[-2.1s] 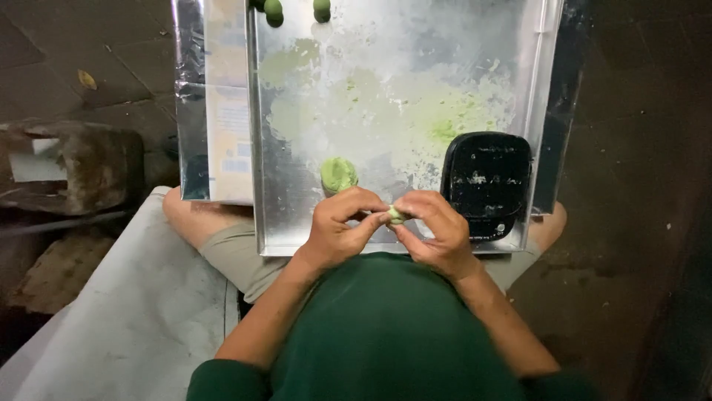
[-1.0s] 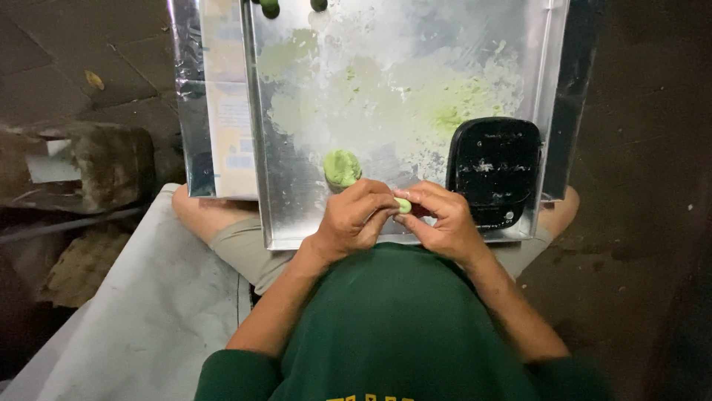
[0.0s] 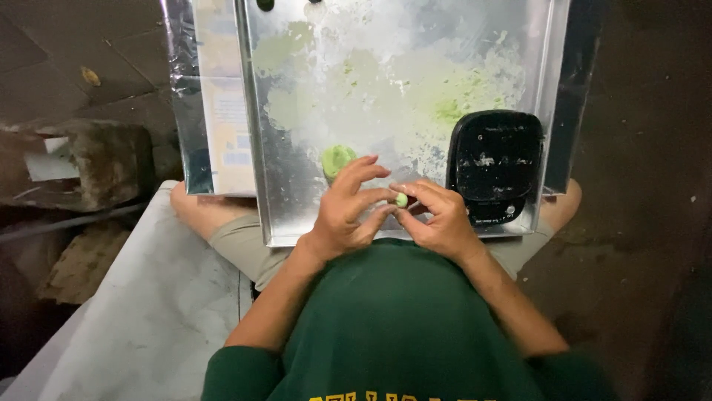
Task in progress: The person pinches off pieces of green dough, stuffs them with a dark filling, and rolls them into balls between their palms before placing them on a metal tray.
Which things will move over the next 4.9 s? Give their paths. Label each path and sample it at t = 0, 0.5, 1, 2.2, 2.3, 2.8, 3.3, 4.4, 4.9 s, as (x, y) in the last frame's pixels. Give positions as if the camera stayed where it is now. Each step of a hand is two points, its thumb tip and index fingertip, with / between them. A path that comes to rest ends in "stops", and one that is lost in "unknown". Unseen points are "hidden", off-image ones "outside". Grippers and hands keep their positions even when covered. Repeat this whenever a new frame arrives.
left hand: (395, 204)/(396, 194) (383, 199)/(387, 193) (395, 207)/(395, 204) (392, 205)/(395, 205) (388, 207)/(390, 198) (390, 203)/(393, 199) (398, 215)/(395, 194) (402, 220)/(402, 206) (396, 210)/(396, 210)
right hand: (393, 205)/(392, 186) (396, 207)/(395, 187) (394, 213)/(394, 194) (396, 218)/(396, 193) (400, 216)/(399, 188) (400, 217)/(397, 192) (404, 207)/(396, 190) (407, 203)/(390, 206) (407, 203)/(396, 197)

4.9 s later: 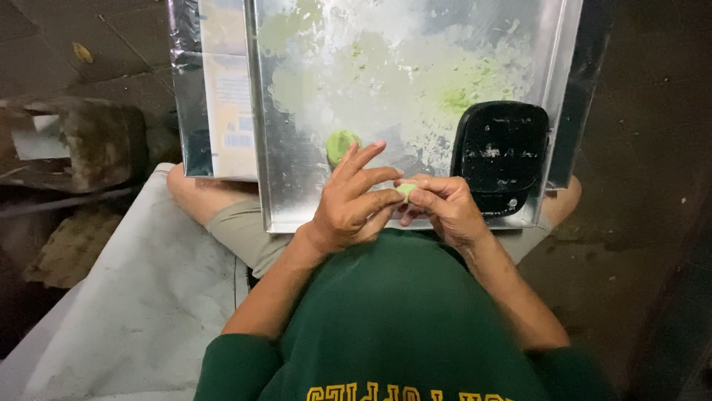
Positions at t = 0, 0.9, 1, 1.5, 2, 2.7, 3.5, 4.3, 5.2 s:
right hand: (411, 193)/(400, 187) (413, 191)/(399, 185) (413, 191)/(398, 186) (418, 188)/(395, 186) (421, 190)/(396, 188) (421, 185)/(406, 172) (412, 188)/(403, 177) (420, 194)/(410, 182) (419, 195)/(410, 183)

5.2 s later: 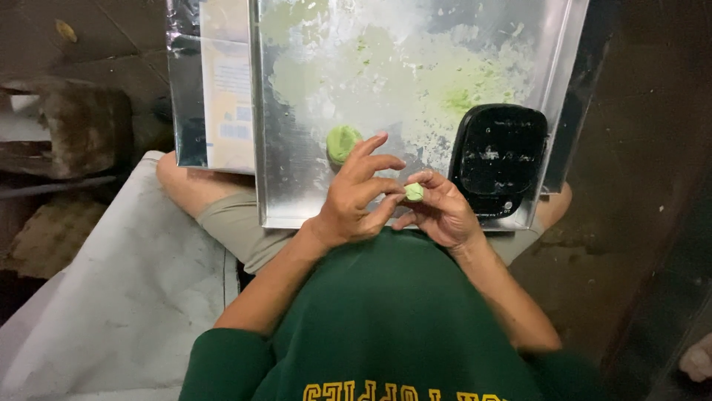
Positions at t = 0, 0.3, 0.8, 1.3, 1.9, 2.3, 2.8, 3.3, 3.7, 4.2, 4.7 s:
small green dough ball: (413, 193) (411, 191) (408, 190) (405, 188) (407, 186) (406, 186) (403, 188) (405, 189) (407, 191) (409, 188) (410, 177)
left hand: (402, 192)/(402, 194) (405, 194)/(404, 191) (405, 195)/(403, 194) (407, 198)/(404, 196) (401, 192)/(402, 193) (396, 187)/(396, 191) (395, 189)/(401, 185) (399, 195)/(399, 191) (394, 193)/(396, 189) (409, 201)/(401, 189) (385, 169)/(397, 147)
right hand: (419, 193)/(412, 181) (418, 192)/(409, 179) (415, 192)/(407, 180) (411, 191)/(409, 181) (411, 193)/(404, 174) (406, 195)/(403, 173) (406, 196)/(400, 175) (409, 198)/(401, 171) (416, 193)/(399, 173) (419, 186)/(398, 172) (400, 194)/(411, 167)

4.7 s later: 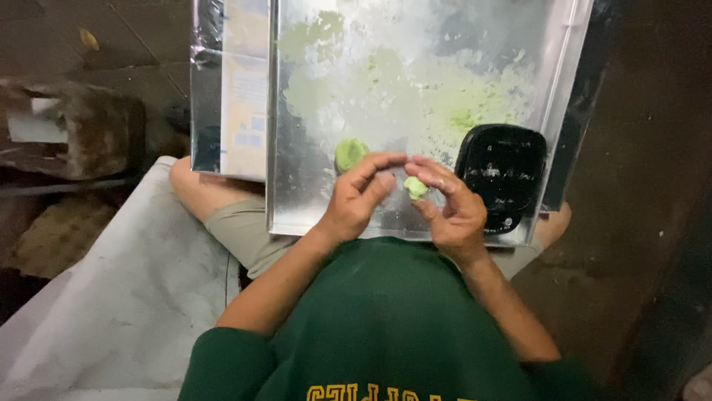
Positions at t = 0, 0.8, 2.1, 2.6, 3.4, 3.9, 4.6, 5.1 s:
small green dough ball: (415, 187) (402, 204) (401, 205) hidden hidden hidden (414, 209) (420, 212)
left hand: (391, 178)/(403, 158) (414, 214)/(416, 196) (414, 215)/(418, 199) (358, 121)/(398, 91) (392, 153)/(440, 139) (364, 128)/(410, 91) (364, 170)/(421, 107) (383, 144)/(422, 97)
right hand: (405, 203)/(416, 177) (397, 211)/(400, 196) (392, 214)/(398, 195) (382, 220)/(375, 175) (391, 231)/(382, 134) (362, 259)/(368, 165) (399, 255)/(431, 142) (379, 294)/(371, 179)

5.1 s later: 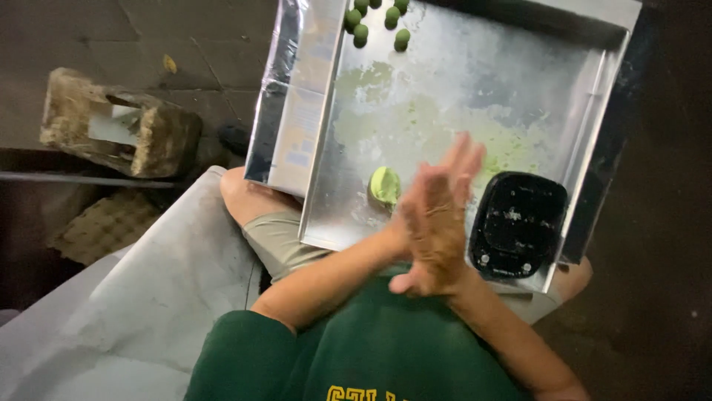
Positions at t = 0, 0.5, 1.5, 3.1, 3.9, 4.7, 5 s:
left hand: (420, 170)/(458, 136) (437, 192)/(473, 155) (406, 175)/(468, 155) (401, 164)/(469, 145) (429, 189)/(463, 187) (412, 177)/(474, 165) (405, 243)/(437, 188)
right hand: (406, 296)/(412, 192) (434, 277)/(472, 179) (417, 285)/(454, 188) (372, 283)/(393, 204) (428, 249)/(458, 159) (400, 282)/(435, 184) (477, 232)/(493, 171)

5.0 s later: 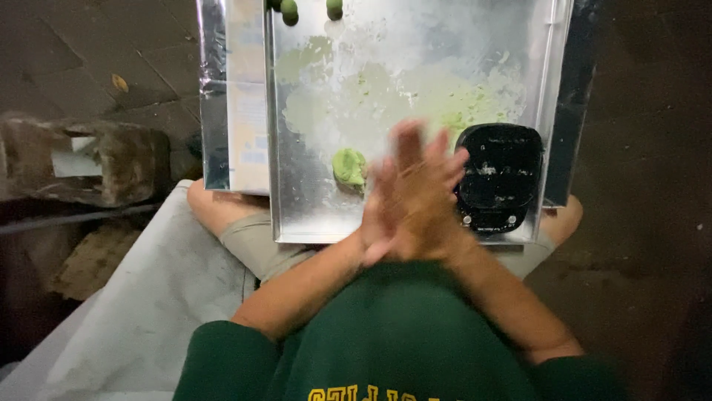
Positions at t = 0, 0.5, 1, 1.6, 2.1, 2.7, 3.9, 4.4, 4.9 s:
left hand: (360, 229)/(381, 165) (362, 132)/(417, 100) (370, 221)/(379, 158) (366, 171)/(390, 118) (376, 209)/(393, 150) (378, 152)/(418, 131) (399, 170)/(429, 154) (405, 161)/(433, 133) (393, 167)/(390, 127)
right hand: (441, 199)/(443, 134) (472, 212)/(437, 118) (393, 161)/(419, 130) (392, 206)/(398, 116) (380, 220)/(392, 131) (357, 254)/(356, 182) (430, 182)/(440, 141) (394, 196)/(404, 139) (362, 233)/(354, 170)

